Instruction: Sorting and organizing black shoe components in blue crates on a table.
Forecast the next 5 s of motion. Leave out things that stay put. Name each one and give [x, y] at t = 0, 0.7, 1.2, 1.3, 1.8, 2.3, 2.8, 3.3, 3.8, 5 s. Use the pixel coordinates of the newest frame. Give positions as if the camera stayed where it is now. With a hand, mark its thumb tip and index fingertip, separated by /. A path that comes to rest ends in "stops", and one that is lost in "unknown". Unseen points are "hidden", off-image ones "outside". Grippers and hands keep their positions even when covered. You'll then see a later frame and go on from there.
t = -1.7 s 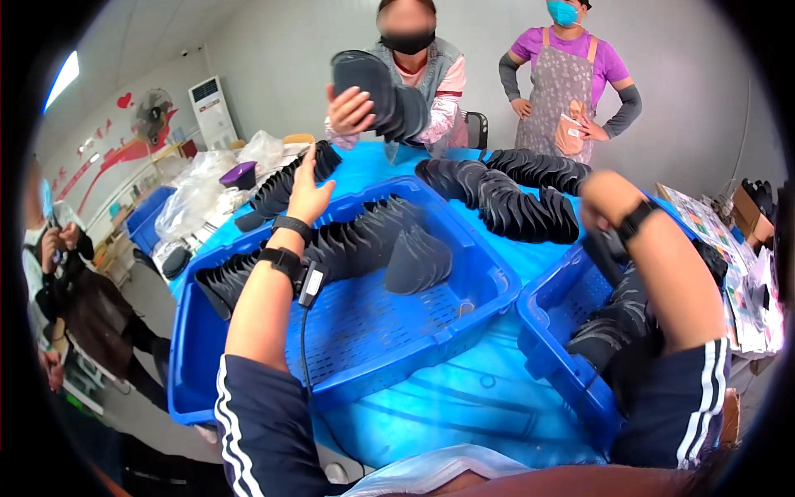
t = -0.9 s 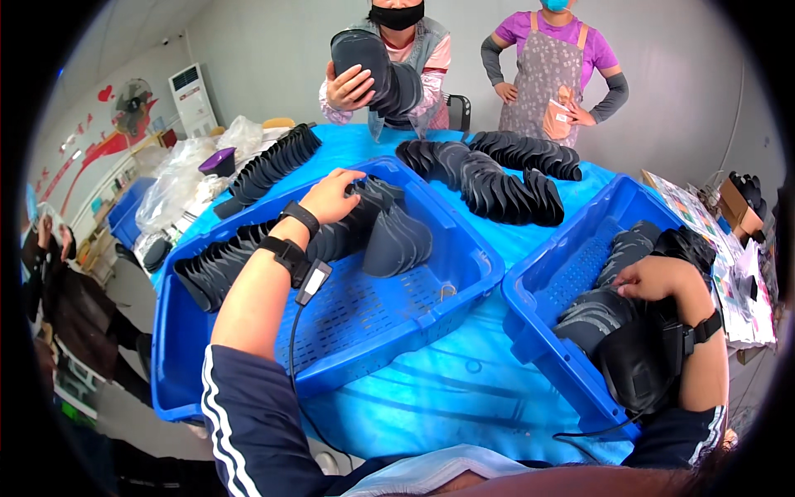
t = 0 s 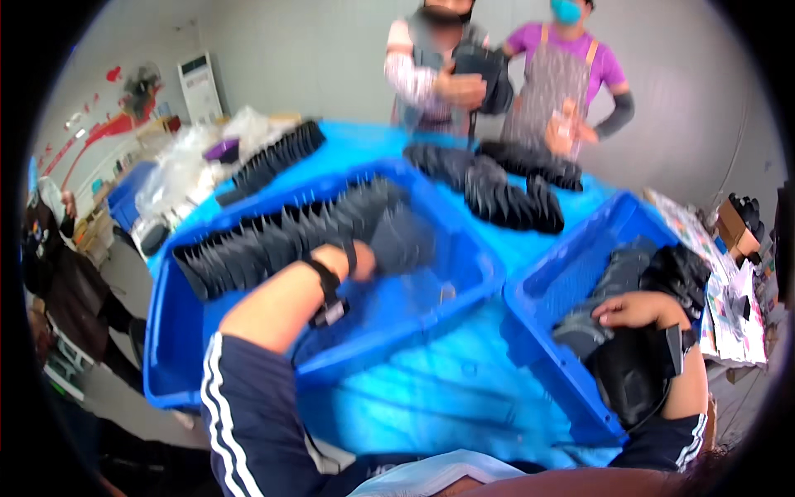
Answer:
dark gray curved shoe piece: [393, 244] [362, 209] [231, 172] [218, 186] [231, 182] [236, 188] [280, 193] [276, 172] [274, 169] [343, 215]
left hand: [370, 274]/[363, 265] [364, 203]/[324, 160] [239, 119]/[222, 129] [234, 122]/[218, 128] [242, 121]/[224, 126] [251, 127]/[231, 129] [275, 159]/[269, 148] [259, 150]/[259, 143] [260, 144]/[259, 136] [346, 170]/[350, 164]

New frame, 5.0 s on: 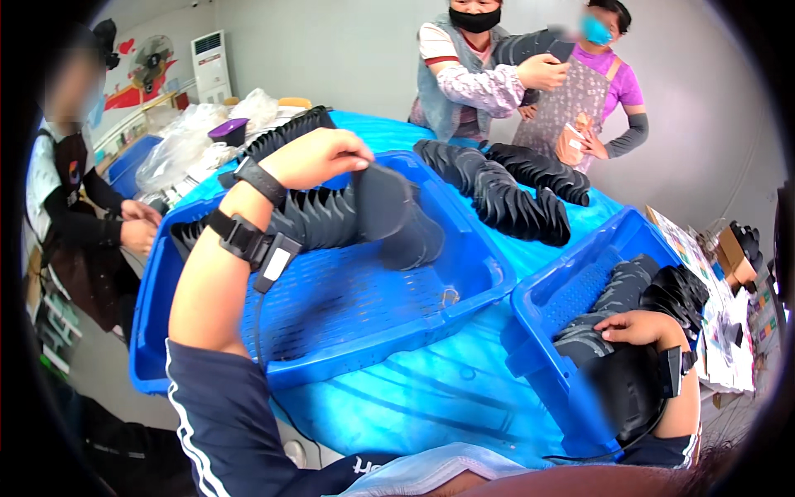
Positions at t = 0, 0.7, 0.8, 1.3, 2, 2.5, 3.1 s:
dark gray curved shoe piece: [380, 201] [457, 237] [447, 236] [418, 267] [399, 297] [393, 304] [395, 305]
left hand: [364, 163]/[368, 157] [440, 198]/[449, 192] [430, 200]/[436, 193] [417, 233]/[423, 226] [399, 269]/[403, 266] [397, 279]/[401, 275] [398, 282]/[402, 279]
right hand: [604, 333]/[597, 329] [675, 259]/[700, 243] [656, 267]/[661, 242] [603, 339]/[595, 326] stops

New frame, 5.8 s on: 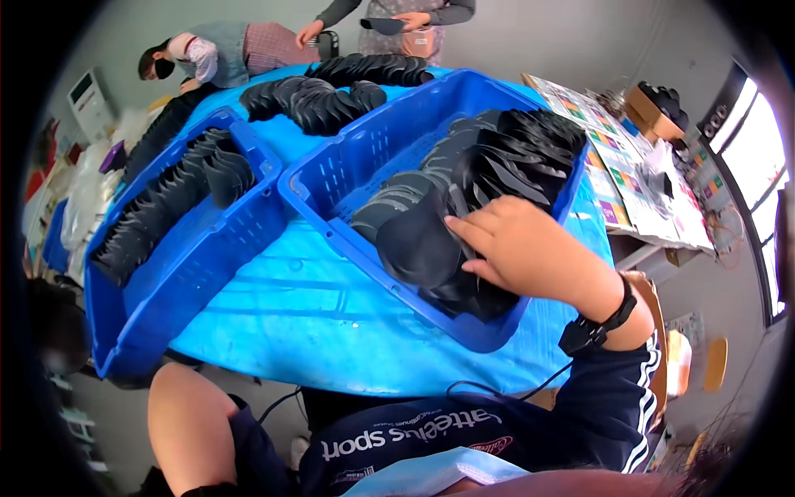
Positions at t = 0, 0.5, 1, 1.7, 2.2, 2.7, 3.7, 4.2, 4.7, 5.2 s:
stack of gray shoe pieces: [379, 221] [379, 221] [379, 221] [374, 218] [381, 218] [379, 210] [358, 157] [326, 125] [393, 115] [358, 124]
right hand: [477, 264]/[460, 224] [469, 285]/[442, 263] [465, 274]/[451, 255] [452, 271]/[436, 254] [454, 276]/[436, 254] [462, 275]/[441, 256] [469, 284]/[441, 272] [462, 284]/[440, 263] [421, 113]/[416, 88] [439, 133]/[431, 103]

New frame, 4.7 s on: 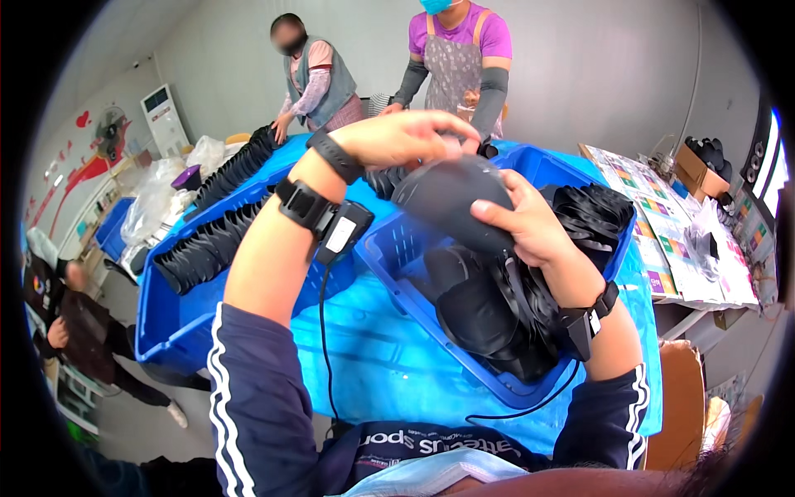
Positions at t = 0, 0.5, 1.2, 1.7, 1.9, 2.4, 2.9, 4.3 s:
stack of gray shoe pieces: [455, 204] [444, 211] [389, 233] [374, 246] [368, 242] [362, 244] [362, 241] [396, 241]
gray shoe piece with pale edge: hidden hidden [454, 267] [464, 238] [458, 243] [449, 242] [494, 147] [531, 231]
left hand: [441, 147]/[466, 140] [419, 214]/[420, 162] [357, 218]/[368, 191] [341, 231]/[361, 204] [324, 226]/[349, 207] [322, 232]/[346, 201] [323, 231]/[343, 199] [354, 243]/[373, 200]
right hand: [478, 198]/[476, 172] [492, 215]/[488, 186] [488, 266]/[480, 258] [464, 193]/[464, 197] [441, 196]/[450, 197] [474, 193]/[468, 196] [540, 172]/[535, 166] [538, 293]/[575, 244]

